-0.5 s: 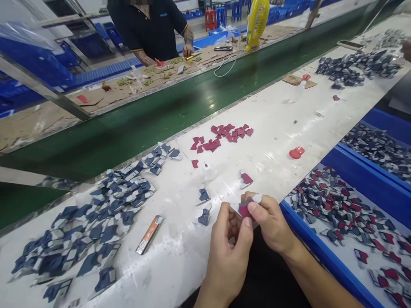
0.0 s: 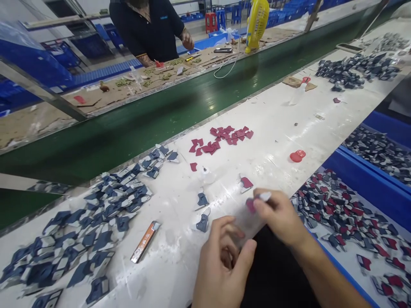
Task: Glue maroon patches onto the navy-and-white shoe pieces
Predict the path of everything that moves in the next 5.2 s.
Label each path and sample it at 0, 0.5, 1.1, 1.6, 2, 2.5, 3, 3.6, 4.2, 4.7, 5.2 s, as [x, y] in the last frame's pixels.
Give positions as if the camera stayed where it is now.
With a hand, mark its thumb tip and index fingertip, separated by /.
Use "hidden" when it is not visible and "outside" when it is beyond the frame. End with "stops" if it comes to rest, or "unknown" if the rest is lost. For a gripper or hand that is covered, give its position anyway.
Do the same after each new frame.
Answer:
navy-and-white shoe piece with maroon patch: [255, 204] [258, 167] stops
navy-and-white shoe piece: [202, 224] [202, 224] [210, 224] [217, 224] [223, 224] [217, 229] [229, 226] [230, 228] [227, 227] [225, 223] [228, 223]
maroon patch: hidden hidden hidden [232, 150] [223, 182] [237, 235] [241, 223] [229, 223] [227, 223] [227, 222] [230, 229]
left hand: [244, 234]/[233, 227] [207, 233]/[193, 219] unknown
right hand: [251, 199]/[262, 213] [252, 158]/[265, 159] [231, 141]/[230, 144] [235, 154]/[234, 160] [226, 189]/[229, 190] [242, 249]/[242, 248] [240, 225]/[246, 230] [225, 222]/[242, 231] [223, 222]/[238, 224] [223, 223]/[235, 222] [218, 221]/[235, 223]

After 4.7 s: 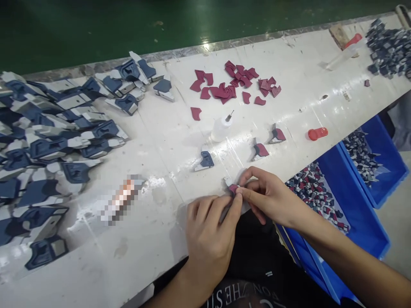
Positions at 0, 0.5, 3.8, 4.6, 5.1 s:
navy-and-white shoe piece: [231, 189] [232, 188] [258, 158] [243, 132] [243, 132]
navy-and-white shoe piece: [205, 161] [205, 161] [205, 161] [195, 163] [213, 169]
maroon patch: [234, 188] [234, 194] [252, 166] [245, 131] [245, 131]
maroon patch: hidden hidden hidden [257, 98] [258, 181]
right hand: [232, 189]/[241, 189] [223, 186]/[241, 191] [246, 158]/[253, 171] [256, 103]/[254, 104] [249, 188]/[258, 185]

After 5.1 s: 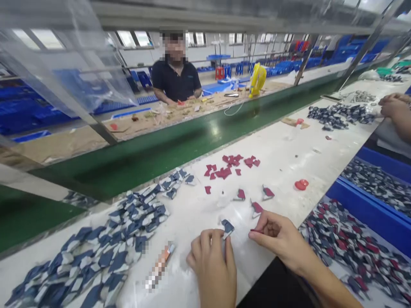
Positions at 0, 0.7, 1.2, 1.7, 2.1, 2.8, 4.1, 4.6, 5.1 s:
navy-and-white shoe piece: [227, 228] [240, 235] [242, 236] [242, 236] [243, 237] [241, 234] hidden hidden [256, 245]
maroon patch: [254, 231] [253, 232] [255, 233] [256, 229] [254, 227] [241, 236] hidden hidden [254, 249]
left hand: [221, 237]/[225, 235] [244, 242]/[240, 238] stops
right hand: [246, 236]/[258, 236] [248, 233]/[249, 235] [248, 237]/[252, 235] [251, 235]/[254, 226] [253, 227]/[248, 224] [237, 231]/[243, 227] unknown

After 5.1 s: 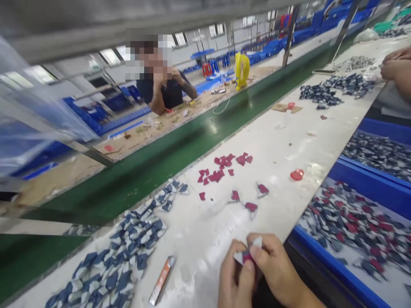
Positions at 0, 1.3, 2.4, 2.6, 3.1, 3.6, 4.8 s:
navy-and-white shoe piece: [248, 253] [252, 247] [251, 247] [250, 247] [252, 247] [253, 242] hidden
maroon patch: [247, 257] [253, 251] [251, 251] [250, 250] [254, 250] [255, 247] hidden
left hand: [248, 253]/[250, 271] [251, 252]/[251, 261] [256, 260]/[252, 263] [255, 261]/[250, 267] [258, 260]/[254, 266] [259, 250]/[256, 261] [252, 231]/[254, 236]
right hand: [247, 246]/[260, 265] [254, 250]/[265, 264] [256, 245]/[267, 261] [252, 247]/[265, 262] [258, 247]/[271, 260] [256, 240]/[270, 254] [240, 205]/[238, 187]

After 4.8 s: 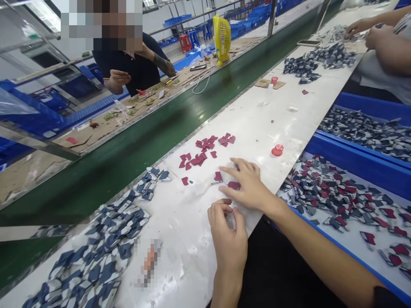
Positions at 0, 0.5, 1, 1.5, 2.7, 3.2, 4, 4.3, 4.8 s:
orange and silver lighter: [150, 261] [150, 261] [150, 261] [134, 275] [193, 235] [224, 177] [211, 170] [214, 169] [218, 168]
clear needle-tip glue bottle: [196, 190] [196, 190] [196, 190] [196, 190] [196, 190] [196, 190] [196, 190] [196, 190] [232, 183]
handful of navy-and-white shoe pieces: hidden hidden hidden hidden [153, 234] [190, 245] [211, 223] [203, 223] [200, 219]
navy-and-white shoe piece: hidden hidden hidden hidden hidden [208, 234] [236, 218] stops
left hand: [233, 209]/[234, 214] [234, 210]/[235, 209] [237, 218]/[240, 217] [156, 279]/[147, 263] [165, 230]/[149, 222] [211, 246]/[206, 231] [221, 237]/[221, 226] [214, 237]/[214, 225] [246, 219]/[233, 212]
right hand: [221, 187]/[219, 169] [270, 189]/[264, 185] [287, 164]/[291, 145] [249, 138]/[253, 122] [186, 236]/[194, 247] [222, 181]/[224, 182] [210, 172]/[209, 172] [211, 192]/[199, 170] [226, 188]/[225, 180]

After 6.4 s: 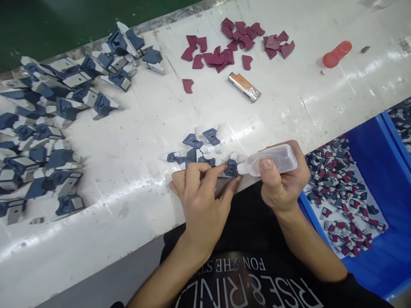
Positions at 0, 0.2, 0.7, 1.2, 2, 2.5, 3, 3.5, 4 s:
clear needle-tip glue bottle: [271, 161] [278, 164] [281, 154] [274, 150] [273, 152] [308, 147] [300, 151] [270, 166] [263, 171]
navy-and-white shoe piece: [231, 169] [231, 168] [230, 169] [231, 168] [231, 167] [241, 159] stops
navy-and-white shoe piece: [206, 160] [206, 160] [206, 160] [206, 160] [206, 160] [210, 168] [214, 175] [224, 177] [225, 176]
left hand: [234, 175]/[226, 167] [234, 175]/[226, 168] [233, 175]/[227, 168] [233, 176]/[226, 168] [234, 175]/[225, 169] [231, 170]/[223, 152] [217, 175]/[214, 171] [230, 183]/[221, 178] [231, 182]/[223, 178]
right hand: [258, 160]/[263, 163] [265, 161]/[271, 166] [268, 148]/[279, 161] [262, 147]/[271, 156] [259, 150]/[269, 157] [305, 141]/[291, 153] [295, 146]/[285, 154] [256, 164]/[259, 167] [248, 171]/[255, 171]

